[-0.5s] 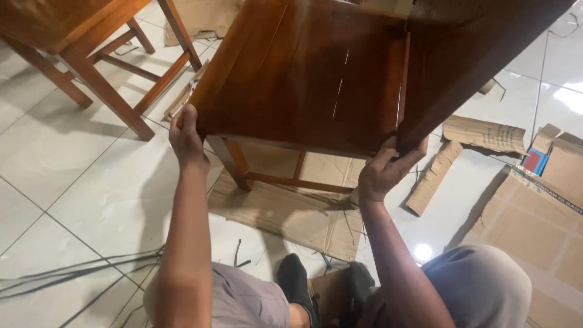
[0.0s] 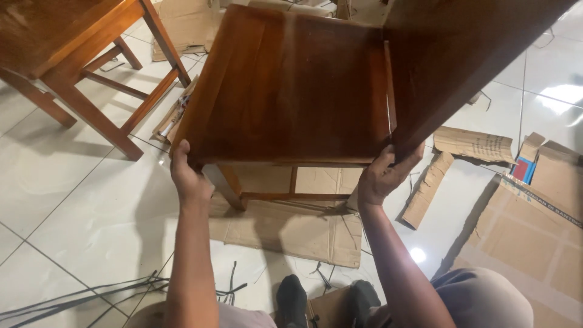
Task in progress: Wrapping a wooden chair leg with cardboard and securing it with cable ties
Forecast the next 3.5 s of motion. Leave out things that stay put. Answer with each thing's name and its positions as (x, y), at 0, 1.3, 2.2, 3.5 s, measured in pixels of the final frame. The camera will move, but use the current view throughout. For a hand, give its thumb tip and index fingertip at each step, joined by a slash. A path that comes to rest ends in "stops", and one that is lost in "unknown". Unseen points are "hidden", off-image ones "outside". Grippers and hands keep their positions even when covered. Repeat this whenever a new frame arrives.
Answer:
brown wooden chair: (296, 96) (280, 117) (287, 120) (299, 134)
flattened cardboard sheet: (291, 210) (306, 220) (301, 234) (318, 229)
left hand: (188, 139)/(190, 133) (194, 137)/(192, 143) (247, 176)/(227, 178) (201, 251)/(195, 237)
right hand: (389, 147)/(418, 132) (288, 210)/(345, 176) (383, 170)/(397, 138) (462, 153)/(447, 142)

